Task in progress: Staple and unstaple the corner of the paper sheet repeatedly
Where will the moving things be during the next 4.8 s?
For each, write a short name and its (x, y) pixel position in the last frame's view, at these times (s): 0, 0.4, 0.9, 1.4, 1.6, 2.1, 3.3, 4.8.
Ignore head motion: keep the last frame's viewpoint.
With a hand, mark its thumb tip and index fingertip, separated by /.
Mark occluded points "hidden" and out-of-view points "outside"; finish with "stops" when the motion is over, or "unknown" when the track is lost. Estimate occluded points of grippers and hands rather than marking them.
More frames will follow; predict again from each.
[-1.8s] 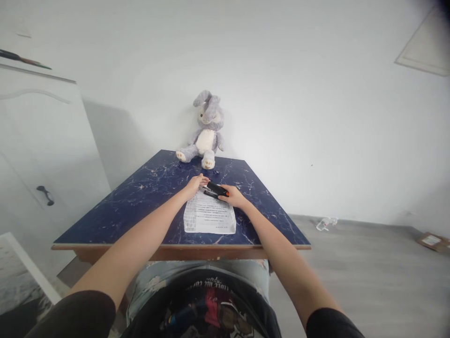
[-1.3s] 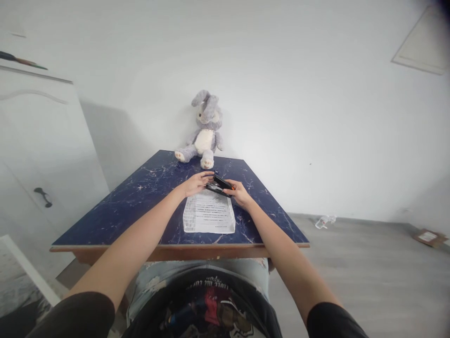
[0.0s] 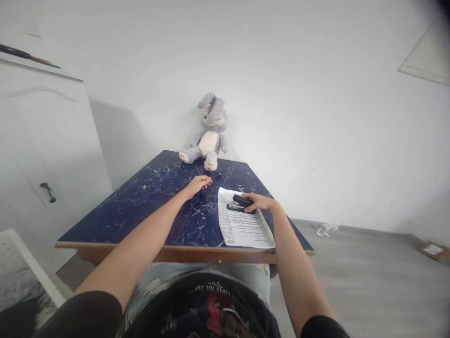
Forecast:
black and orange stapler: (240, 204) (245, 206) (193, 194) (206, 197) (219, 200) (217, 199) (217, 199) (217, 195)
printed paper sheet: (243, 221) (246, 220) (191, 210) (204, 213) (218, 216) stops
left hand: (213, 178)/(212, 184) (201, 171)/(203, 177) (155, 165)/(154, 171) (160, 161)/(159, 171) (191, 169)/(189, 174) (208, 175)/(209, 185) (199, 168)/(209, 186) (212, 174)/(208, 169)
right hand: (246, 211)/(243, 205) (239, 194)/(237, 190) (191, 185)/(188, 179) (202, 188)/(204, 180) (214, 191)/(214, 184) (228, 198)/(217, 192) (228, 201)/(217, 195) (216, 192)/(216, 188)

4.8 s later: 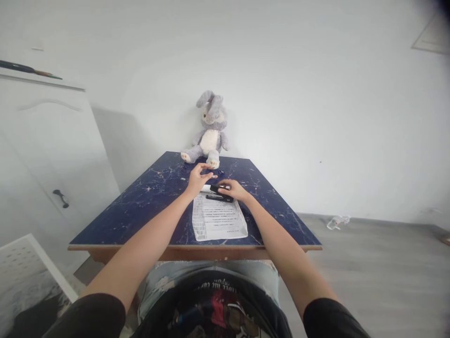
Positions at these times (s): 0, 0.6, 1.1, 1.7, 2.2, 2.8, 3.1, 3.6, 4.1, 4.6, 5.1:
black and orange stapler: (220, 193) (221, 194) (221, 194) (221, 194) (222, 185) (225, 189) (225, 190) (225, 190) (225, 189) (222, 191) (237, 192)
printed paper sheet: (219, 215) (219, 215) (219, 215) (219, 215) (219, 215) (219, 215) (219, 215) (219, 215) (219, 215) (219, 215) (230, 212)
left hand: (213, 173)/(209, 168) (221, 178)/(218, 172) (186, 183)/(189, 179) (200, 177)/(202, 176) (211, 179)/(211, 175) (214, 188)/(214, 186) (215, 190)/(213, 188) (216, 191)/(212, 190) (209, 192)/(209, 190) (216, 193)/(215, 187) (207, 181)/(206, 182)
right hand: (219, 190)/(218, 186) (220, 181)/(219, 179) (249, 183)/(248, 183) (235, 177)/(233, 176) (221, 190)/(221, 185) (224, 193)/(223, 188) (225, 193)/(223, 188) (225, 193)/(223, 188) (225, 193)/(224, 188) (220, 195)/(219, 191) (235, 198)/(236, 194)

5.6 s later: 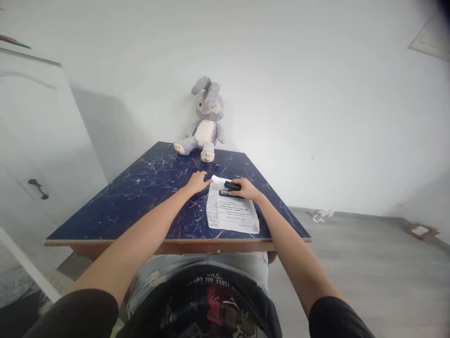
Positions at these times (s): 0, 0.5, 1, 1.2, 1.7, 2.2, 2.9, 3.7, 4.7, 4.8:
black and orange stapler: (231, 189) (260, 177) (249, 183) (247, 186) (245, 190) (247, 195) (250, 199) (251, 200) (247, 204) (248, 204)
printed paper sheet: (231, 207) (222, 191) (219, 191) (215, 189) stops
left hand: (212, 182)/(209, 178) (207, 170)/(205, 170) (206, 168)/(203, 167) (204, 165)/(200, 165) (201, 161)/(198, 162) (201, 162)/(199, 162) (206, 162)/(203, 162) (203, 159)/(200, 160) stops
right hand: (230, 193)/(232, 190) (267, 166)/(260, 169) (252, 170)/(245, 176) (249, 173)/(242, 177) (241, 180)/(237, 184) (241, 185)/(237, 190) (241, 187)/(241, 200) (243, 190)/(241, 201) (234, 198)/(233, 203) (234, 200)/(232, 202)

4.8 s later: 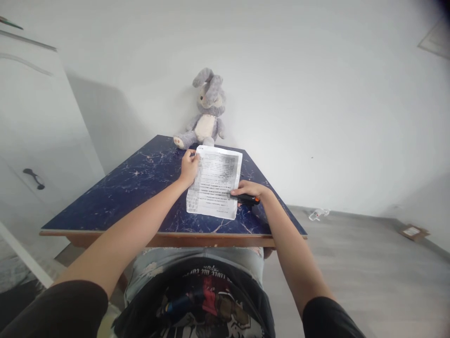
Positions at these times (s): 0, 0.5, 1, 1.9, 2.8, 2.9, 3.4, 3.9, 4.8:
black and orange stapler: (246, 199) (255, 194) (219, 193) (235, 195) (185, 191) (193, 193) (216, 192) (216, 192) (217, 177)
printed paper sheet: (214, 182) (208, 191) (207, 200) (226, 202) (178, 204) (182, 203) (204, 199) stops
left hand: (201, 154)/(198, 155) (193, 168)/(194, 166) (200, 179)/(197, 173) (179, 165)/(180, 166) (158, 147)/(164, 150) (169, 150)/(173, 154) (203, 175)/(206, 172) (205, 179)/(207, 173) (205, 177)/(209, 176)
right hand: (232, 195)/(230, 197) (243, 180)/(244, 193) (208, 188)/(214, 189) (226, 175)/(235, 171) (184, 169)/(188, 162) (194, 170)/(198, 163) (217, 169)/(218, 167) (208, 186)/(210, 184) (217, 174)/(215, 172)

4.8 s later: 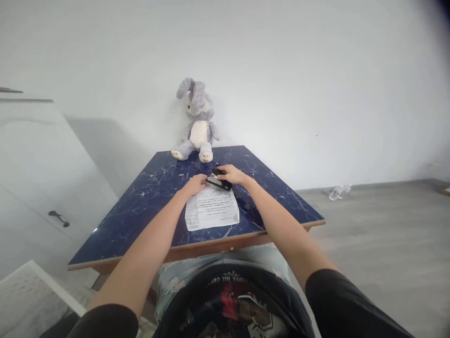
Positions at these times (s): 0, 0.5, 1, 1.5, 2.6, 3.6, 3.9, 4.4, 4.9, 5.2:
left hand: (208, 183)/(212, 181) (203, 172)/(207, 172) (202, 167)/(206, 173) (198, 165)/(203, 172) (198, 172)/(201, 169) (209, 170)/(208, 167) (210, 171)/(209, 167) (197, 163)/(199, 168) (187, 178)/(188, 174) (181, 180)/(184, 176)
right hand: (218, 178)/(216, 176) (223, 160)/(218, 168) (242, 149)/(229, 144) (218, 167)/(217, 169) (221, 174)/(209, 172) (210, 173)/(211, 166) (208, 176)/(207, 168) (219, 167)/(218, 164) (238, 173)/(241, 167) (238, 175)/(235, 173)

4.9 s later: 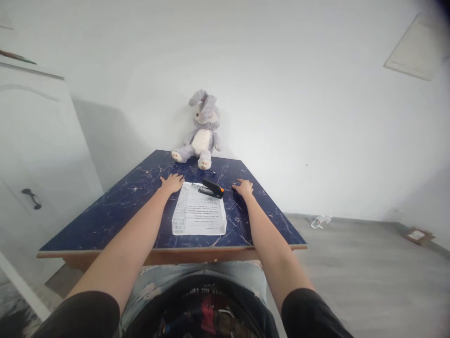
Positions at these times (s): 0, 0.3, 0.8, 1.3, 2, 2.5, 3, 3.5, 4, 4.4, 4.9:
black and orange stapler: (212, 189) (212, 189) (209, 188) (209, 186) (209, 187) (210, 188) (215, 186) (211, 190) (219, 176) (226, 182) (223, 185)
left hand: (183, 181)/(184, 178) (176, 182)/(180, 179) (182, 175)/(186, 173) (188, 174)/(190, 171) (201, 188)/(203, 187) (202, 189)/(204, 188) (200, 188)/(201, 186) (206, 195)/(206, 185) (201, 183)/(201, 181) (194, 182)/(195, 182) (190, 181)/(193, 179)
right hand: (233, 185)/(236, 180) (232, 187)/(229, 185) (206, 186)/(204, 179) (208, 189)/(205, 176) (211, 191)/(205, 180) (211, 191)/(205, 180) (213, 190)/(209, 180) (208, 194)/(203, 185) (217, 179)/(218, 170) (226, 179)/(228, 174) (219, 187)/(217, 181)

